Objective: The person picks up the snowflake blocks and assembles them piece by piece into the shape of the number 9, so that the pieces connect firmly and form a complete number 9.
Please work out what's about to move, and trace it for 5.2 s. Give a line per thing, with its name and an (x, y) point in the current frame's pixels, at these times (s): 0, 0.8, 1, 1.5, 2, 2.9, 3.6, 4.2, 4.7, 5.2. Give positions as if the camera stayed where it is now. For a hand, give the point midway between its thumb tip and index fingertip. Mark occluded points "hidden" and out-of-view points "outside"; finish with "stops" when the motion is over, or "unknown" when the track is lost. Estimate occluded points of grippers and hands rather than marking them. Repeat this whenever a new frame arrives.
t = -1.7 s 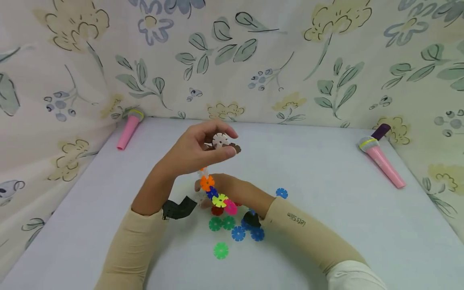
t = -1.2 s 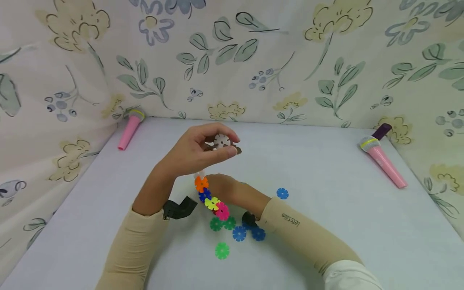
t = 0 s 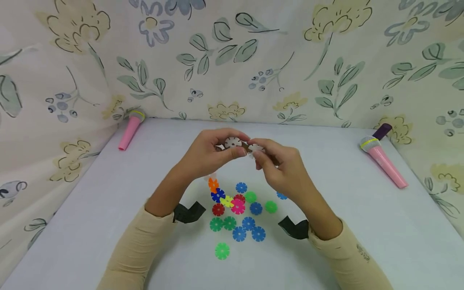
multicolored snowflake block chain: (213, 179) (208, 166) (208, 167) (212, 167) (219, 167) (233, 172) (216, 169) (221, 169) (221, 166) (223, 171)
white snowflake block: (255, 149) (238, 131) (238, 131) (239, 146) (239, 138) (252, 143) (230, 135) (231, 138) (232, 141) (234, 142)
red snowflake block: (239, 199) (239, 199) (239, 199) (240, 201) (257, 151) (261, 150) (242, 140) (243, 144) (243, 146) (247, 149)
blue snowflake block: (256, 208) (256, 208) (256, 208) (256, 208) (256, 208) (256, 208) (256, 208) (253, 206) (263, 158) (259, 154)
left hand: (246, 147) (229, 134) (229, 135) (234, 146) (235, 141) (250, 147) (231, 143) (239, 147) (239, 147) (242, 150)
right hand: (251, 150) (244, 189) (240, 201) (239, 202) (254, 150) (260, 146) (255, 191) (254, 208) (261, 165) (256, 162)

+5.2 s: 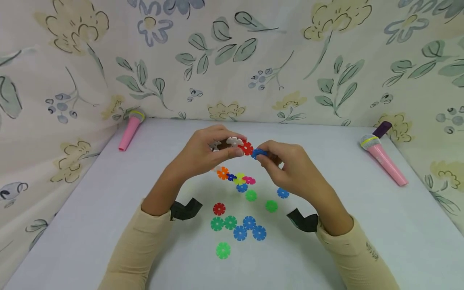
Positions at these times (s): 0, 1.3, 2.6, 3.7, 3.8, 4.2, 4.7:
multicolored snowflake block chain: (223, 171) (214, 171) (214, 172) (232, 181) (233, 180) (236, 179) (235, 176)
white snowflake block: (234, 142) (213, 143) (205, 140) hidden hidden hidden hidden
red snowflake block: (246, 148) (225, 148) (217, 141) (234, 148) (236, 148) (234, 152) (232, 157)
blue snowflake block: (259, 153) (238, 148) (230, 139) (249, 151) (250, 151) (254, 152) (245, 154)
red snowflake block: (219, 209) (219, 209) (245, 196) (257, 158) stops
left hand: (242, 149) (226, 149) (226, 145) (244, 153) (245, 155) (247, 157) (253, 161)
right hand: (256, 161) (239, 175) (243, 205) (257, 156) (257, 157) (261, 154) (257, 151)

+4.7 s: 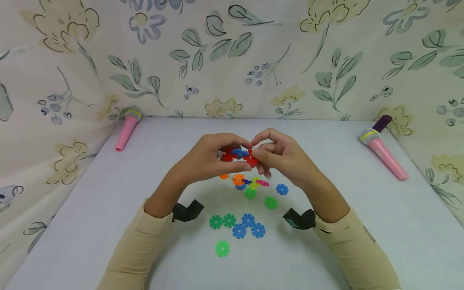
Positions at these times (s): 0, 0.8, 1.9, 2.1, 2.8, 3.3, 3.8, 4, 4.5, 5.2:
multicolored snowflake block chain: (231, 175) (225, 176) (220, 181) (222, 185) (229, 182) (223, 178) (227, 177) (229, 174) (228, 175) (231, 177)
red snowflake block: (228, 155) (218, 151) (215, 152) (216, 153) (219, 155) hidden hidden hidden hidden hidden
blue snowflake block: (240, 153) (229, 147) (226, 145) (227, 146) (226, 149) (212, 148) (211, 149) (211, 149) (213, 148) (217, 152)
red snowflake block: (252, 159) (241, 153) (237, 151) (238, 151) (238, 151) (223, 149) (221, 148) (221, 147) (222, 147) (226, 149)
light green snowflake block: (250, 193) (248, 192) (250, 153) (252, 152) (251, 152) (237, 148) (233, 146) (233, 145) (236, 148) (241, 152)
blue snowflake block: (281, 189) (281, 189) (281, 189) (281, 189) (281, 189) (281, 189) (279, 189) (278, 188) (267, 151) (255, 157)
left hand: (249, 159) (242, 157) (240, 153) (241, 154) (244, 158) (234, 154) (232, 152) (232, 151) (235, 151) (240, 155)
right hand: (253, 149) (248, 193) (247, 156) (250, 156) (249, 156) (261, 163) (280, 189) (279, 188) (268, 148) (258, 155)

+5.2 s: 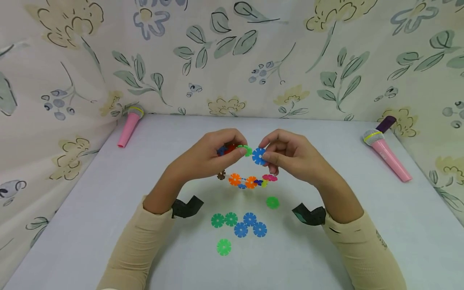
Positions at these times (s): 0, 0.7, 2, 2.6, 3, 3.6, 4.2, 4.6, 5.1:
multicolored snowflake block chain: (235, 176) (244, 174) (250, 170) (247, 159) (248, 159) (248, 159) (219, 153) (220, 157) (225, 156)
blue snowflake block: (221, 151) (226, 150) (217, 139) (219, 140) (220, 140) (210, 137) (201, 135) (206, 140) (210, 143)
red snowflake block: (231, 148) (236, 146) hidden hidden hidden hidden (209, 133) (214, 139) (218, 141)
light green snowflake block: (246, 151) (251, 148) (240, 130) (228, 124) (234, 127) (236, 130) (220, 130) (227, 138) (232, 142)
blue snowflake block: (260, 156) (261, 153) (253, 132) (244, 124) (250, 127) (251, 131) (231, 135) (235, 146) (241, 150)
blue snowflake block: (242, 184) (242, 184) (242, 184) (242, 184) (242, 184) (242, 184) (242, 184) (246, 185) (260, 156)
left hand: (244, 154) (247, 152) (237, 131) (235, 122) (245, 128) (248, 131) (223, 130) (227, 141) (233, 145)
right hand: (262, 154) (264, 149) (270, 140) (270, 129) (265, 131) (263, 132) (247, 166) (245, 191) (257, 163)

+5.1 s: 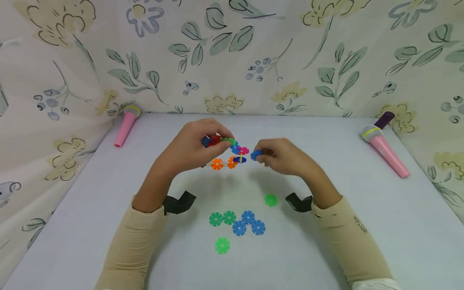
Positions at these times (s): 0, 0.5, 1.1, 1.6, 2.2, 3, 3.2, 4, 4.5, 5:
multicolored snowflake block chain: (221, 155) (233, 157) (246, 156) (238, 160) (230, 156) (227, 157) (228, 158) (232, 162) (227, 162) (219, 166)
red snowflake block: (215, 139) (226, 145) (235, 150) (230, 148) (220, 143) (219, 144) (220, 145) (224, 147) (216, 146) hidden
light green snowflake block: (228, 140) (242, 147) (252, 148) (242, 148) (231, 142) (231, 143) (232, 143) (235, 148) (226, 147) (213, 147)
blue snowflake block: (236, 149) (245, 155) hidden hidden hidden hidden hidden hidden hidden hidden
blue snowflake block: (257, 155) (255, 150) (258, 149) (254, 150) (243, 145) (240, 145) (241, 146) (244, 150) (236, 148) (221, 145)
light green snowflake block: (271, 200) (271, 200) (271, 200) (271, 200) (269, 196) (262, 148) (259, 146) (254, 148) (248, 148) (234, 140)
left hand: (229, 144) (240, 149) (248, 150) (249, 152) (243, 148) (242, 149) (243, 149) (246, 154) (237, 154) (229, 149)
right hand: (254, 161) (255, 147) (259, 147) (261, 148) (270, 196) (263, 152) (259, 148) (255, 151) (252, 154) (248, 216)

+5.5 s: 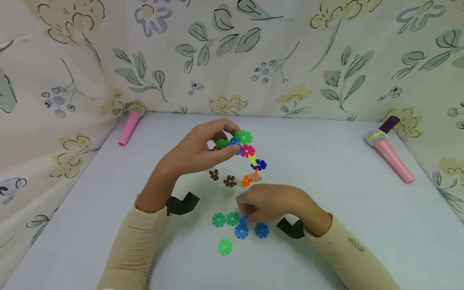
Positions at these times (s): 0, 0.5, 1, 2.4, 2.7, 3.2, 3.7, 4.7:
multicolored snowflake block chain: (235, 163) (248, 164) (248, 166) (247, 164) (253, 165) (246, 170) (230, 146) (232, 156)
light green snowflake block: (222, 144) (232, 147) (236, 148) (238, 147) (242, 149) (232, 146) hidden hidden
blue snowflake block: (233, 143) (245, 146) (249, 146) (252, 146) (255, 145) hidden hidden hidden
light green snowflake block: (244, 138) (254, 138) (260, 139) (265, 141) (267, 140) (257, 137) (231, 132) (225, 126)
blue snowflake block: (244, 221) (279, 140) (278, 139) (277, 144) (276, 142) (267, 141) (241, 129) (239, 122)
blue snowflake block: (262, 230) (262, 230) (262, 230) (262, 230) (262, 230) (262, 230) (262, 230) (261, 157)
left hand: (238, 143) (246, 146) (250, 147) (256, 147) (260, 147) (251, 137) (239, 134) (237, 130)
right hand: (248, 220) (277, 140) (279, 137) (277, 141) (277, 139) (275, 135) (263, 220) (254, 167)

